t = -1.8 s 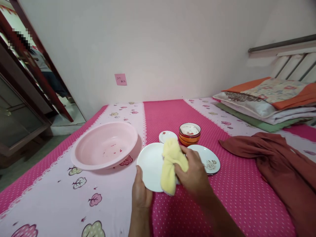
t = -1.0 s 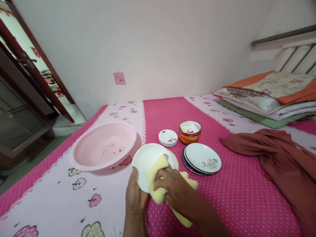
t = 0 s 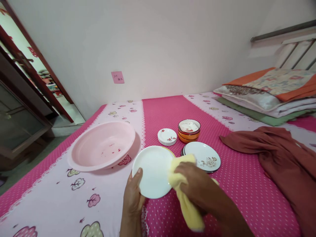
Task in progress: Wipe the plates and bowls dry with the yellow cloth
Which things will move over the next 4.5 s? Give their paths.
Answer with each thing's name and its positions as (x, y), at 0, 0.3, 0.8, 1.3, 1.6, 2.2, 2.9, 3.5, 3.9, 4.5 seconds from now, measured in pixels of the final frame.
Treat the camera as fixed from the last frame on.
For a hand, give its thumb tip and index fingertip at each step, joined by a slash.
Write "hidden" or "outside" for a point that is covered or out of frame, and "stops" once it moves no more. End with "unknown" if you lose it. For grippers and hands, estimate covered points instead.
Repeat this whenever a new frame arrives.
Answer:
yellow cloth: (184, 184) (185, 161) (171, 196) (168, 182) (166, 172) (155, 170) (162, 174) (164, 172) (165, 175) (144, 179)
plain white plate: (154, 172) (163, 182) (171, 207) (165, 193) (157, 179) (143, 166) (150, 177) (151, 171) (155, 183) (132, 169)
left hand: (143, 167)/(143, 161) (153, 169)/(155, 163) (171, 189)/(173, 182) (155, 172)/(154, 163) (145, 166)/(141, 159) (131, 168)/(127, 162) (135, 165)/(135, 160) (132, 164)/(135, 158) (135, 165)/(137, 177) (111, 177)/(117, 171)
right hand: (183, 180)/(173, 172) (192, 158)/(189, 139) (175, 188)/(166, 166) (168, 172)/(165, 161) (165, 164)/(165, 155) (157, 161)/(154, 158) (164, 168)/(159, 161) (166, 164)/(160, 161) (167, 168)/(160, 163) (146, 172)/(145, 159)

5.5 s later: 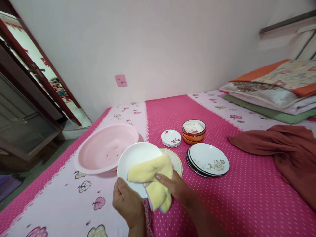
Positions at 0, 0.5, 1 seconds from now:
yellow cloth: (154, 179) (166, 169) (174, 168)
plain white plate: (141, 169) (154, 162) (133, 165)
left hand: (120, 178)/(128, 177) (142, 169)/(142, 167) (146, 176)/(143, 174)
right hand: (155, 174)/(149, 166) (167, 165)/(163, 154) (181, 175)/(171, 162)

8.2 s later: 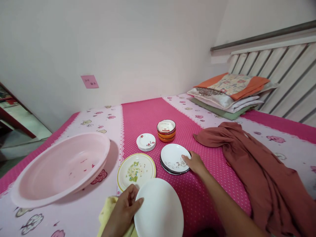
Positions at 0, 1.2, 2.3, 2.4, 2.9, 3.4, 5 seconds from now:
plain white plate: (159, 211) hidden (136, 173) stops
dark-rimmed plate with brown flowers: (176, 157) (177, 158) (191, 187) (186, 198) (185, 200) (183, 201) (180, 189)
stack of dark-rimmed floral plates: (173, 170) (173, 170) (173, 170) (173, 170) (173, 159) (173, 156) (179, 173)
right hand: (182, 155)/(184, 153) (188, 156)/(190, 156) (200, 179)/(197, 174) (196, 186)/(193, 182) (177, 155)/(181, 157) (176, 152)/(177, 153) (186, 163)/(185, 164)

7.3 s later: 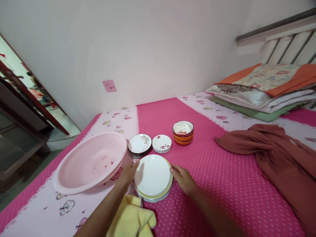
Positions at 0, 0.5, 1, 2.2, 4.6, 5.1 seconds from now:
yellow cloth: (132, 218) (132, 218) (130, 209) (133, 204) (158, 168) (162, 167)
plain white plate: (153, 174) (152, 175) (152, 175) (146, 176) (153, 183) (142, 172)
right hand: (169, 168)/(167, 167) (155, 203)/(150, 193) (117, 232)/(117, 225) (124, 230)/(127, 222) (156, 171)/(147, 151) (157, 158)/(159, 154)

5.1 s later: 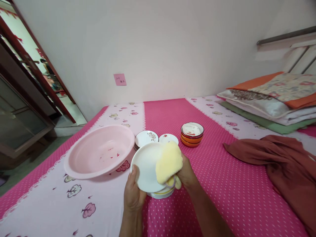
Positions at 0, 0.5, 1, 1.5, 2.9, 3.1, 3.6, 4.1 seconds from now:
yellow cloth: (169, 165) (162, 172) (171, 169) (161, 172) (164, 166) (159, 167) (174, 167) (151, 179)
plain white plate: (151, 167) (144, 160) (153, 180) (141, 161) (150, 159) (161, 167) (157, 160) (148, 156)
left hand: (136, 163)/(140, 155) (130, 161)/(135, 153) (145, 164)/(146, 161) (125, 165)/(124, 160) (147, 167)/(139, 152) (162, 175)/(157, 158) (154, 168)/(147, 154) (138, 161)/(149, 157)
right hand: (167, 156)/(167, 151) (156, 164)/(151, 167) (165, 164)/(167, 166) (154, 165)/(150, 169) (170, 169)/(165, 144) (164, 175)/(150, 156) (176, 155)/(174, 139) (161, 177)/(154, 152)

